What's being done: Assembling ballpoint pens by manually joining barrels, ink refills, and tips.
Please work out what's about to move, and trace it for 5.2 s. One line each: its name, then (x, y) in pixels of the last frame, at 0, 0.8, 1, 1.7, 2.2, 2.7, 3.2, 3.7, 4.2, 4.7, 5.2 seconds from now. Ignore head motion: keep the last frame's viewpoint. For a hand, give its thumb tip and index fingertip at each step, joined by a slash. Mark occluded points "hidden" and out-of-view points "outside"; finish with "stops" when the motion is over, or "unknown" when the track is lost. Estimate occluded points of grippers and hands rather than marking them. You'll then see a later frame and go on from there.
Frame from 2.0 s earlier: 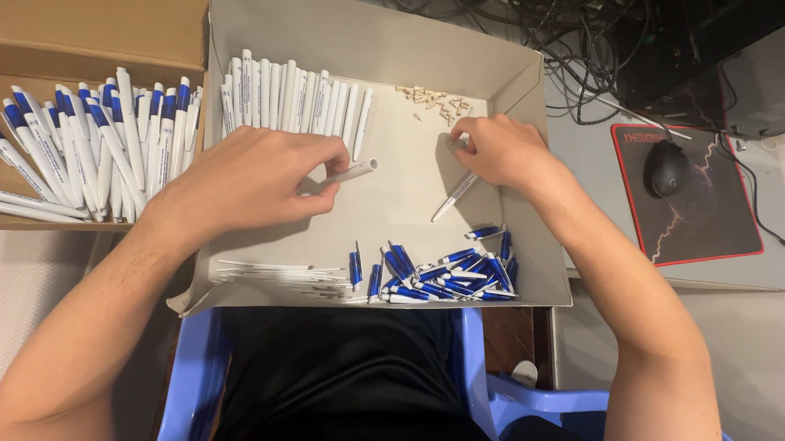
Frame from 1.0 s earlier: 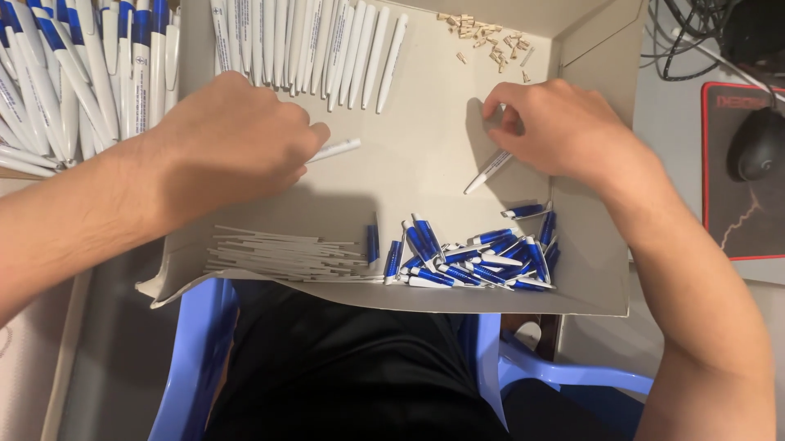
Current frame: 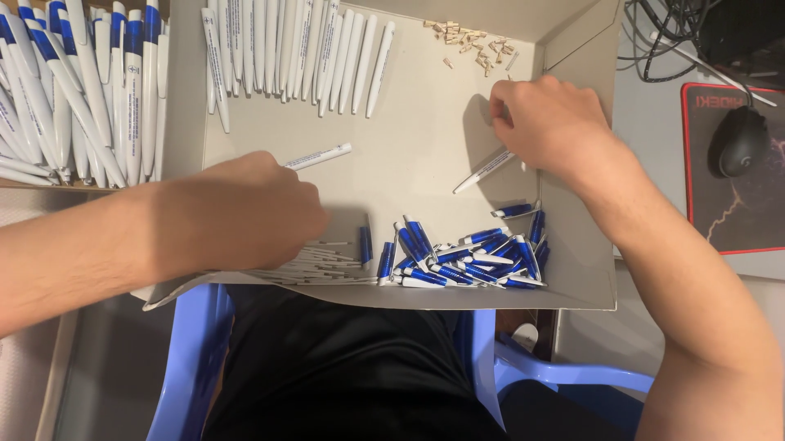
white pen barrel: (308, 159) hidden hidden hidden hidden hidden hidden hidden (327, 154) (341, 146) (357, 162)
thin white ink refill: hidden (384, 179) (386, 173) (388, 166) (400, 169) (404, 175) (431, 178) (426, 180) (416, 179) (418, 179) (456, 164)
small metal spring: hidden hidden hidden (476, 92) (439, 167) (437, 172) (437, 179) hidden hidden hidden (449, 162)
left hand: (243, 205)/(241, 245) (363, 179)/(355, 194) (377, 173)/(385, 175) (378, 172)/(382, 172) (390, 178)/(390, 179) (392, 180)/(395, 184) (422, 198)/(421, 171) (406, 179)/(410, 148) (318, 155)/(294, 153) (339, 164)/(330, 149) (375, 169)/(372, 163)
right hand: (513, 115)/(504, 126) (500, 112)/(495, 122) (513, 116)/(502, 135) (482, 99)/(480, 99) (451, 179)/(446, 170) (450, 181)/(443, 170) (451, 188)/(439, 178) (435, 187)/(429, 178) (424, 182)/(424, 177) (423, 176)/(415, 182) (465, 171)/(458, 168)

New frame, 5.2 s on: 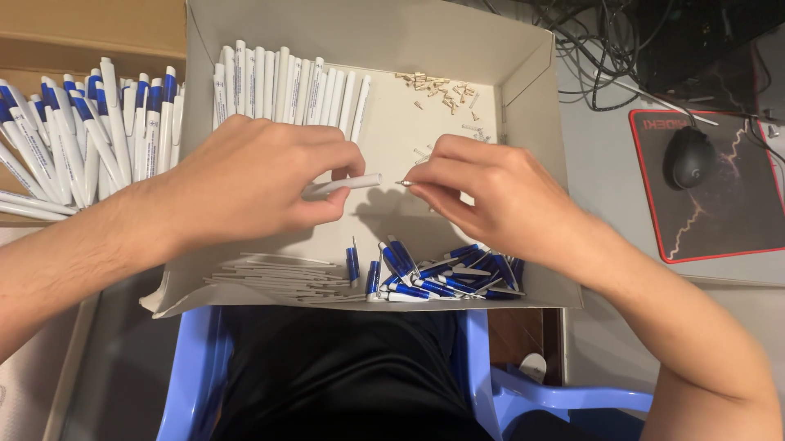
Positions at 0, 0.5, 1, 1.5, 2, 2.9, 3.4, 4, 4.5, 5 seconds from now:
white pen barrel: (329, 187) (339, 196) (350, 191) (357, 183) (352, 192) (350, 194) (350, 193) (355, 188) stops
thin white ink refill: (410, 184) (395, 189) hidden hidden hidden hidden hidden hidden hidden hidden
left hand: (345, 192)/(344, 188) (358, 203)/(362, 194) (355, 199)/(363, 199) (344, 191)/(346, 193) (342, 195)/(340, 201) (343, 197)/(345, 198) (341, 197)/(343, 199) (340, 198)/(346, 194) stops
right hand: (417, 189)/(412, 186) (415, 196)/(394, 181) (395, 169)/(373, 145) (427, 99)/(420, 100) (414, 103)/(413, 108) (369, 195)/(364, 194) (366, 194)/(346, 181) (449, 207)/(439, 197) (464, 156)/(455, 148) (472, 178)/(468, 176)

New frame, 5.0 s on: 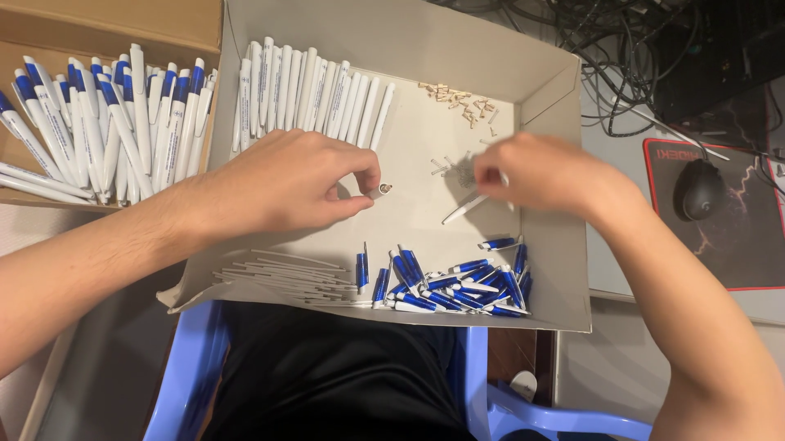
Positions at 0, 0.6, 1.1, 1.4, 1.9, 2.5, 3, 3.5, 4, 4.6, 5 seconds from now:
white pen barrel: (377, 192) (377, 191) (385, 191) (389, 193) (385, 200) (383, 173) (384, 181) (400, 192) (402, 191) (406, 202) (408, 220)
blue pen cap with white clip: (498, 244) (493, 239) (470, 178) (465, 181) (446, 195) (446, 187) (446, 192) (441, 198) (445, 200) (443, 209) (451, 227)
small beige pen plunger: (385, 187) (386, 186) (395, 185) (405, 184) hidden hidden hidden hidden hidden hidden hidden
left hand: (359, 204)/(363, 198) (360, 203)/(365, 194) (366, 204)/(376, 196) (373, 205)/(386, 198) (380, 208)/(390, 200) (383, 184)/(389, 177) (383, 193)/(390, 180) (399, 196)/(415, 185) (396, 190)/(411, 191) (393, 203)/(424, 192) (389, 229)/(427, 208)
right hand: (490, 194)/(485, 191) (492, 243)/(488, 237) (485, 181)/(462, 165) (479, 175)/(459, 165) (463, 189)/(440, 181) (461, 188)/(440, 179) (461, 190)/(439, 185) (456, 200)/(441, 191) (450, 205)/(440, 192) (452, 204)/(449, 223) (454, 231)/(453, 215)

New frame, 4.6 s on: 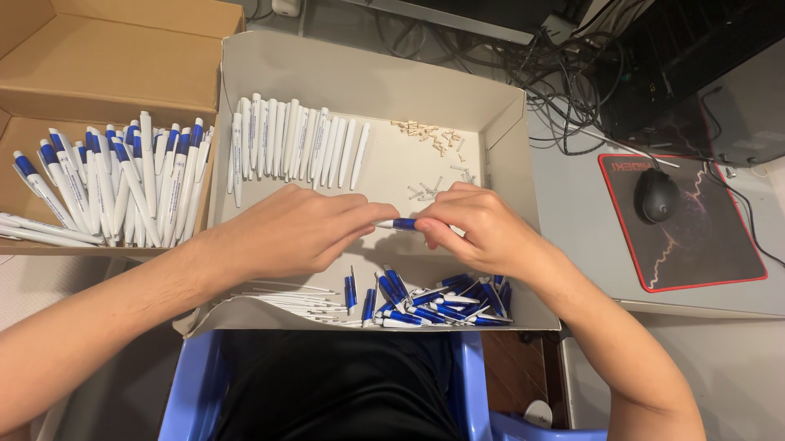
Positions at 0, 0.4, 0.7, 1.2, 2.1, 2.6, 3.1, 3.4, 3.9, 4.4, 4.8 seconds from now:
white pen barrel: (379, 223) (381, 238) (379, 240) (383, 235) (388, 239) (378, 240) (391, 241) (381, 241) (387, 240) (392, 238) (382, 237)
blue pen cap with white clip: (408, 224) (416, 238) (413, 240) (417, 234) (418, 239) (415, 240) (418, 244) (417, 241) (421, 239) stops
left hand: (367, 224)/(395, 214) (365, 247)/(398, 227) (369, 249)/(397, 229) (376, 248)/(408, 221) (375, 242)/(409, 226) (381, 255)/(397, 231) (376, 242)/(394, 235) (383, 256)/(404, 231) (385, 247)/(398, 239) (381, 243)/(416, 223) (385, 252)/(395, 234)
right hand: (419, 221)/(420, 238) (423, 244)/(420, 230) (421, 251)/(416, 237) (429, 235)/(445, 256) (420, 245)/(419, 237) (420, 235)/(419, 243) (419, 249)/(413, 234) (421, 233)/(426, 246) (422, 246)/(411, 234) (428, 232)/(442, 255) (424, 239)/(423, 246)

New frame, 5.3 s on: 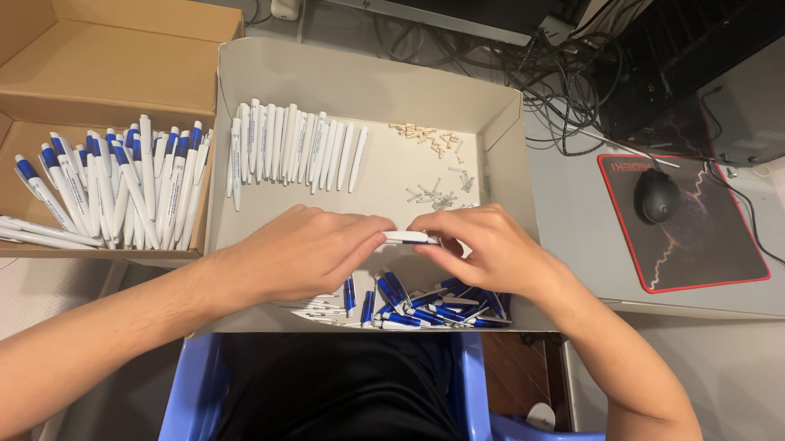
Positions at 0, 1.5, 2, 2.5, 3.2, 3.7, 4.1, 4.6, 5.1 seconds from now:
white pen barrel: (388, 235) (287, 184) (146, 125) (141, 164) hidden hidden hidden hidden hidden
white pen barrel: hidden hidden hidden (459, 217) (452, 224) (449, 222) (447, 229) (447, 236) (447, 236)
blue pen cap with white clip: (420, 239) (306, 108) (144, 59) (143, 128) (148, 138) stops
thin white ink refill: hidden hidden hidden hidden hidden hidden hidden (310, 246) (335, 223)
left hand: (378, 239)/(392, 238) (312, 178)/(316, 82) (166, 117)/(147, 34) (150, 160)/(123, 125) (264, 223)/(263, 227) (256, 299)/(259, 291) (262, 289)/(264, 286) (286, 246)/(284, 252) (320, 232)/(319, 232)
right hand: (422, 244)/(406, 232) (427, 236)/(423, 245) (430, 238)/(428, 248) (432, 250)/(435, 255) (440, 253)/(440, 243) (454, 248)/(444, 240) (455, 250)/(447, 249) (445, 253)/(440, 247) (421, 202)/(414, 199)

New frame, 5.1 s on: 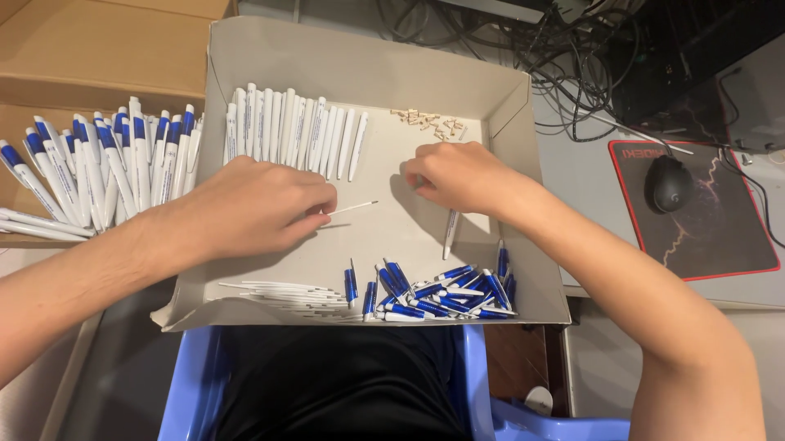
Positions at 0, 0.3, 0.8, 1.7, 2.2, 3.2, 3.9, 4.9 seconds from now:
white pen barrel: (451, 224) (451, 224) (451, 224) (451, 224) (451, 224) (502, 195) (453, 202) (427, 209)
thin white ink refill: (336, 212) (336, 214) (344, 205) (367, 214) (372, 203) (359, 197) (365, 186) hidden
small metal spring: hidden hidden (409, 176) (402, 209) (399, 185) (395, 190) (384, 189) hidden
left hand: (320, 221)/(320, 221) (323, 222)/(322, 222) (334, 214)/(323, 218) (364, 218)/(348, 226) (358, 208)/(365, 210) (342, 198)/(348, 205) (350, 185)/(354, 182) (338, 271)/(356, 268)
right hand: (425, 189)/(417, 186) (422, 191)/(419, 188) (420, 175)/(412, 173) (415, 207)/(405, 209) (450, 177)/(432, 180) (502, 208)/(517, 192) (462, 211)/(453, 193) (426, 227)/(414, 221)

